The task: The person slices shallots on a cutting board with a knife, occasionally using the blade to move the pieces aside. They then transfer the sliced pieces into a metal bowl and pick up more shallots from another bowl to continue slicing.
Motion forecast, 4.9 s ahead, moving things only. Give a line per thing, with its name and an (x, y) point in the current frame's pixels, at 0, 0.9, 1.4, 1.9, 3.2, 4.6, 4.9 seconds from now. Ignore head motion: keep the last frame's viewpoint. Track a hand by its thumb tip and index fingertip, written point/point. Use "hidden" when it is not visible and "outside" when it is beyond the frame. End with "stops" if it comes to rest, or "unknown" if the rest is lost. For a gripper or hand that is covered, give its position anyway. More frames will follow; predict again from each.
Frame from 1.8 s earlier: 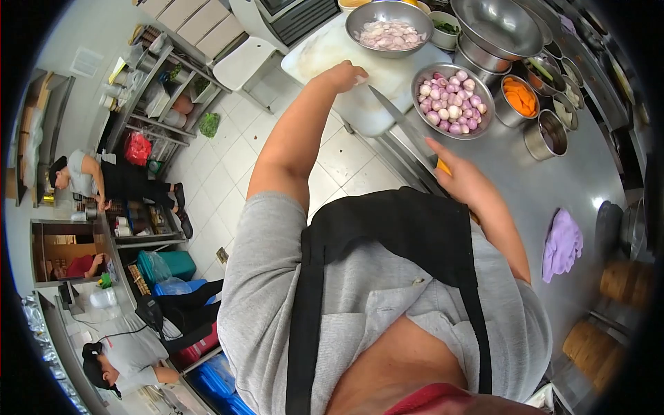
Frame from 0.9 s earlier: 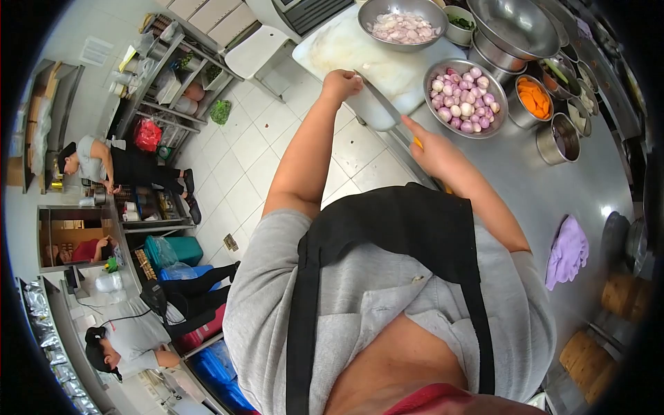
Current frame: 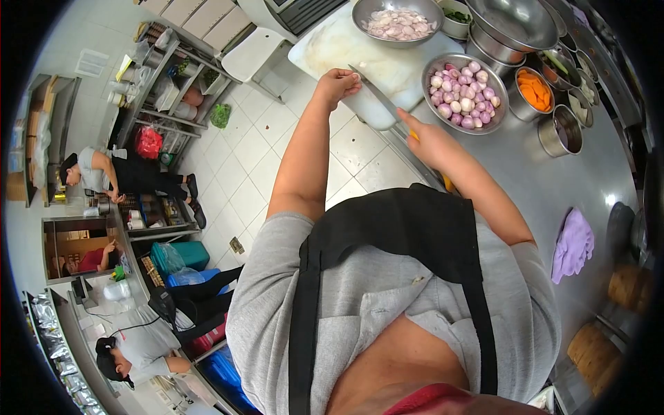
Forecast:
right hand: (412, 136)/(400, 105) (415, 142)/(404, 110) (405, 128)/(391, 99) (418, 144)/(406, 112) (405, 128)/(393, 100) (403, 126)/(391, 97) (416, 142)/(403, 111)

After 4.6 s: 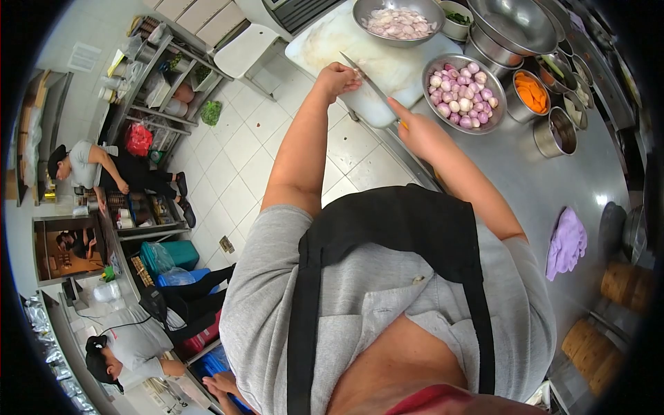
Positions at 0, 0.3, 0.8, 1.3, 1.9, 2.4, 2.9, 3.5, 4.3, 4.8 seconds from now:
knife with yellow handle: (391, 108) (400, 119) (399, 115) (400, 115) (401, 111) (397, 111) (394, 111) (405, 109) (400, 118) (376, 121)
left hand: (357, 70)/(352, 69) (356, 70)/(351, 70) (355, 70)/(351, 69) (355, 70)/(351, 69) (355, 70)/(351, 69) (355, 70)/(352, 69) (356, 70)/(352, 69) (354, 67)/(352, 67) (351, 55)/(347, 49) (356, 52)/(347, 44)
right hand: (403, 124)/(391, 95) (416, 140)/(404, 109) (416, 141)/(405, 109) (417, 142)/(407, 109) (418, 138)/(408, 107) (413, 135)/(402, 104) (408, 128)/(395, 96) (419, 134)/(409, 102) (404, 129)/(407, 105) (379, 125)/(378, 100)

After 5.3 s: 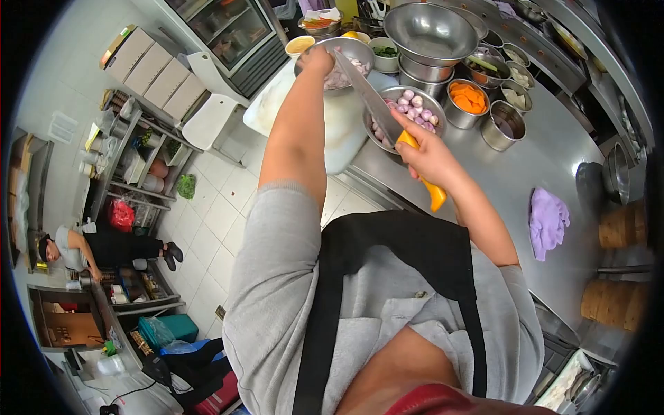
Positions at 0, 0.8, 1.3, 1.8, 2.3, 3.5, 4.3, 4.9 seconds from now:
knife with yellow handle: (390, 126) (400, 105) (450, 137) (457, 155) (434, 151) (347, 162) (342, 159) (347, 164)
peeled shallot: hidden hidden hidden (408, 113) (379, 99) (309, 134) stops
left hand: (329, 44)/(324, 41) (316, 66)/(326, 53) (335, 60)/(334, 47) (408, 122)/(409, 113) (383, 101)/(381, 92) (311, 135)/(304, 131) stops
right hand: (399, 146)/(393, 113) (417, 138)/(409, 113) (460, 177)/(459, 147) (463, 195)/(464, 166) (445, 192)/(444, 160) (372, 182)/(356, 160) (365, 176)/(349, 155) (370, 183)/(350, 159)

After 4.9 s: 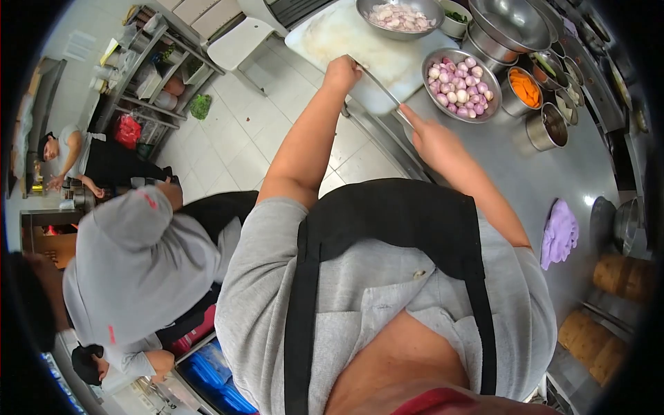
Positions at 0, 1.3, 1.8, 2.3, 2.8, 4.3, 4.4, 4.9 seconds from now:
right hand: (420, 133)/(405, 103) (417, 131)/(410, 103) (418, 133)/(410, 104) (418, 138)/(411, 109) (414, 131)/(407, 102) (406, 123)/(398, 94) (411, 127)/(403, 99) (414, 133)/(406, 105)

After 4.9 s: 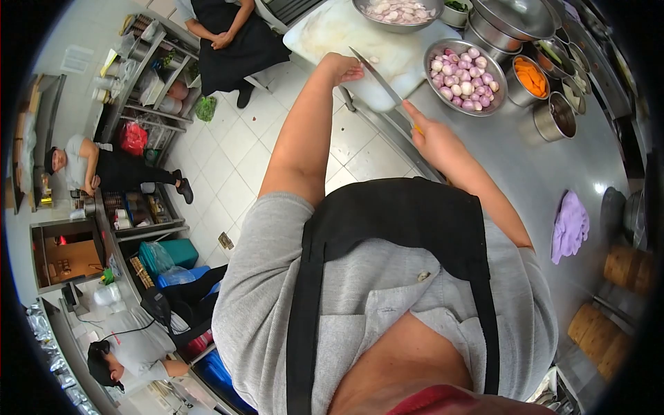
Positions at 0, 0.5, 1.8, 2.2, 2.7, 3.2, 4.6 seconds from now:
right hand: (418, 129)/(409, 101) (412, 122)/(400, 93) (421, 136)/(412, 103) (419, 132)/(408, 102) (426, 141)/(417, 111) (425, 142)/(416, 110) (423, 131)/(416, 101)

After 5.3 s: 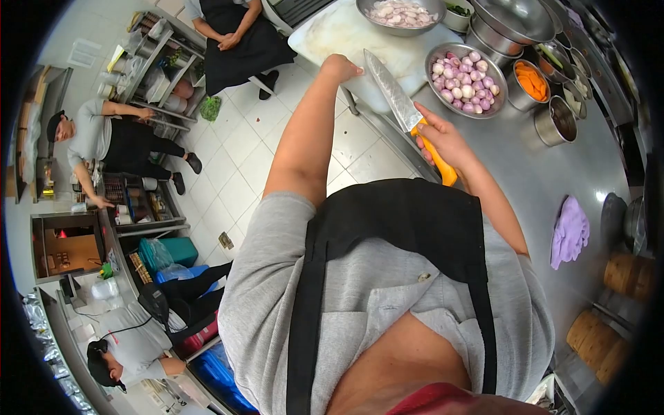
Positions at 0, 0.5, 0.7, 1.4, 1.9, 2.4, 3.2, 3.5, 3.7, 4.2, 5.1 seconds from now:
knife with yellow handle: (407, 114) (401, 112) (400, 112) (387, 103) (403, 119) (399, 112) (392, 101) (403, 112) (411, 112) (407, 91) (420, 107)
peeled shallot: (361, 71) (361, 70) (361, 71) (358, 70) (360, 68) (359, 67) (356, 68) (355, 68) (355, 65) (355, 55) (373, 61)
left hand: (367, 68)/(354, 72) (364, 70)/(344, 75) (364, 70)/(343, 76) (365, 70)/(338, 72) (364, 65)/(339, 71) (366, 70)/(340, 68) (362, 68)/(342, 68) (363, 67)/(338, 75) (359, 66)/(344, 69) (352, 52)/(350, 45) (372, 63)/(368, 54)
right hand: (421, 126)/(415, 105) (414, 121)/(408, 103) (412, 121)/(407, 102) (392, 109)/(391, 90) (412, 130)/(409, 108) (411, 117)/(407, 101) (401, 106)/(394, 88) (416, 121)/(407, 99) (423, 123)/(414, 99) (426, 121)/(413, 96) (429, 122)/(426, 100)

